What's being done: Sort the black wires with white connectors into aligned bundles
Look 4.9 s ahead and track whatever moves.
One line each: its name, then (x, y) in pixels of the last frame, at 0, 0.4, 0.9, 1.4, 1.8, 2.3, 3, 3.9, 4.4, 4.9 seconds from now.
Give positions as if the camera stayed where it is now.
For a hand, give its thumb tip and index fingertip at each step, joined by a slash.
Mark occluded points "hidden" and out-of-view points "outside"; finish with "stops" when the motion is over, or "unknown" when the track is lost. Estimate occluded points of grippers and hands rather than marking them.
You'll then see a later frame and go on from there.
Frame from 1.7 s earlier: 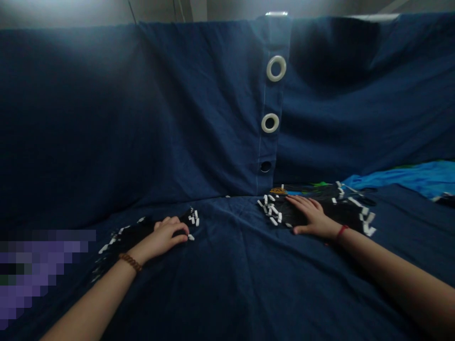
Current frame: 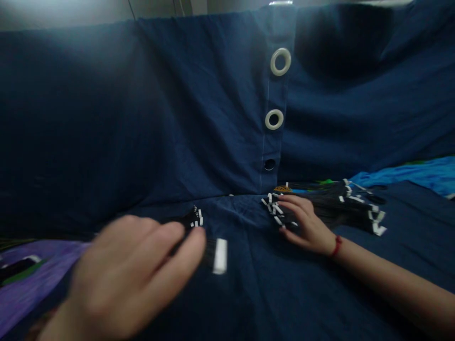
black wire harness with white connectors: (205, 254) (300, 271) (311, 241) (321, 244) (303, 265) (345, 303) (283, 261) (277, 271) (273, 267) (270, 269)
bundle of black wires with white connectors: (181, 222) (181, 222) (181, 222) (181, 222) (181, 222) (181, 222) (181, 222) (181, 222) (158, 234) (166, 226)
left hand: (202, 266)/(226, 252) (243, 281)/(263, 273) (221, 250)/(229, 245) (230, 260)/(230, 266) (226, 239)/(227, 254) (226, 240)/(225, 252) (231, 237)/(234, 249) (190, 244)/(204, 231) (180, 208)/(181, 214) (104, 194)/(131, 196)
right hand: (282, 234)/(278, 204) (425, 269)/(317, 272) unknown

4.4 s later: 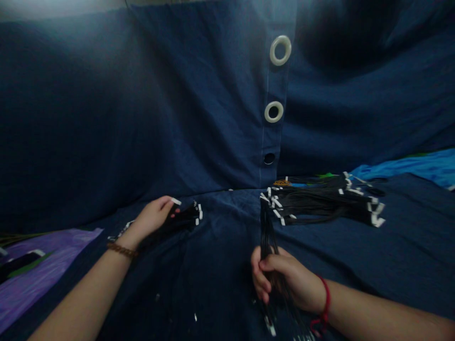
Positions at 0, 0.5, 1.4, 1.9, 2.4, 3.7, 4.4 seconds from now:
bundle of black wires with white connectors: (156, 227) (164, 220) (164, 220) (164, 220) (164, 220) (164, 217) (164, 221)
left hand: (179, 202)/(180, 208) (101, 189)/(129, 190) (154, 194)/(150, 188) unknown
right hand: (258, 257)/(253, 271) (258, 257)/(254, 271) (257, 257)/(252, 270) (257, 257)/(251, 269) (256, 254)/(251, 268) (253, 251)/(249, 268) (252, 250)/(249, 268)

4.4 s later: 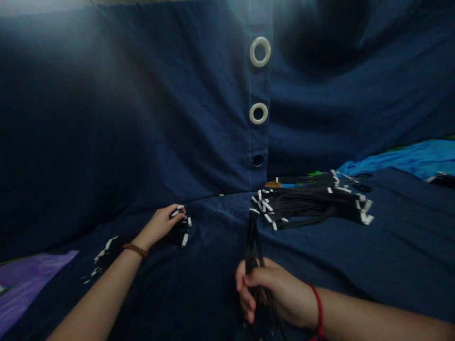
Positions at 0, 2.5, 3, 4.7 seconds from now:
black wire harness with white connectors: (256, 270) (256, 271) (256, 259) (254, 332)
bundle of black wires with white connectors: (146, 237) (128, 227) (131, 243) hidden
left hand: (184, 213)/(184, 210) (122, 190)/(122, 197) (148, 195)/(141, 204) unknown
right hand: (239, 266)/(236, 288) (239, 266)/(237, 288) (242, 275)/(239, 288) (202, 211)/(200, 221)

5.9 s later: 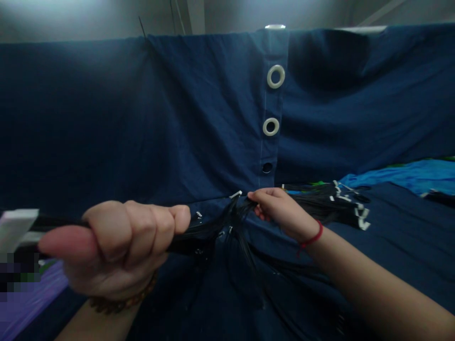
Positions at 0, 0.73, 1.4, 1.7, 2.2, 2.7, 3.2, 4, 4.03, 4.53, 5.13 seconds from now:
bundle of black wires with white connectors: (188, 232) (224, 205) (187, 238) (186, 236) (166, 205) (182, 229) (193, 218) (195, 214) (195, 214) (175, 227) (162, 239)
right hand: (244, 195)/(242, 201) (286, 159)/(281, 170) (361, 134)/(347, 138) (388, 128)/(378, 124) (328, 142)/(326, 151) (236, 208)/(231, 215) (277, 170)/(270, 176) (327, 147)/(330, 140) (329, 147)/(334, 139) (352, 136)/(362, 124) (253, 227)/(256, 212)

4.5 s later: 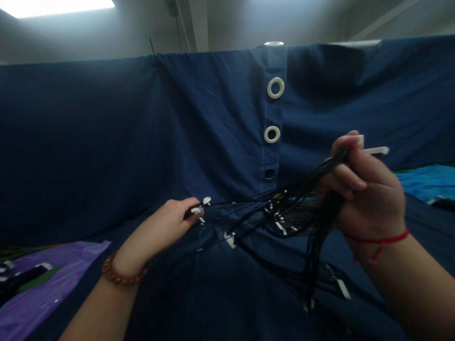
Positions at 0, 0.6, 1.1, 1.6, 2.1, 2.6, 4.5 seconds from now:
bundle of black wires with white connectors: (181, 232) (174, 241) (240, 265) (246, 264) (264, 243) (270, 252) (272, 260)
left hand: (205, 216)/(206, 219) (195, 217)/(194, 217) (257, 256)/(264, 248) (252, 251)/(263, 268) (204, 227)/(209, 215) (193, 217)/(193, 212) (276, 299)/(338, 311)
right hand: (348, 146)/(355, 137) (256, 232)/(259, 218) (251, 247)/(237, 226) (235, 300)/(227, 203) (243, 223)/(239, 228) (250, 199)/(258, 214) (248, 242)/(243, 240)

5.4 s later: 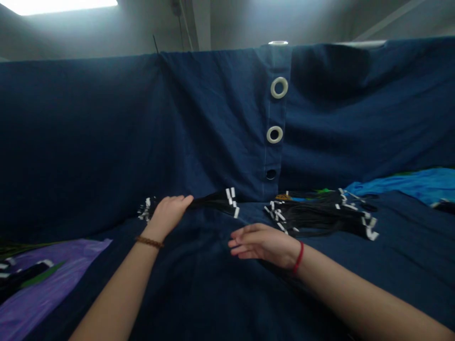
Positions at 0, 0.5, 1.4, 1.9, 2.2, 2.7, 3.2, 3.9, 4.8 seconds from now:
black wire harness with white connectors: (268, 262) (276, 267) (272, 282) (277, 286) (279, 288) (280, 288) (296, 293) (291, 277) (283, 249)
bundle of black wires with white connectors: (186, 204) (176, 238) (183, 231) stops
left hand: (190, 211)/(193, 206) (226, 243)/(229, 228) (266, 251)/(263, 250) (272, 259)/(272, 255) (271, 261)/(267, 254) (263, 251)/(261, 245) (280, 288)/(290, 290) (300, 336)/(308, 339) (316, 332)/outside
right hand: (234, 224)/(229, 225) (264, 271)/(263, 264) (267, 262)/(269, 268) (275, 257)/(278, 266) (276, 257)/(280, 266) (287, 261)/(288, 269) (290, 230)/(281, 230) (286, 233)/(277, 231) (291, 272)/(294, 295)

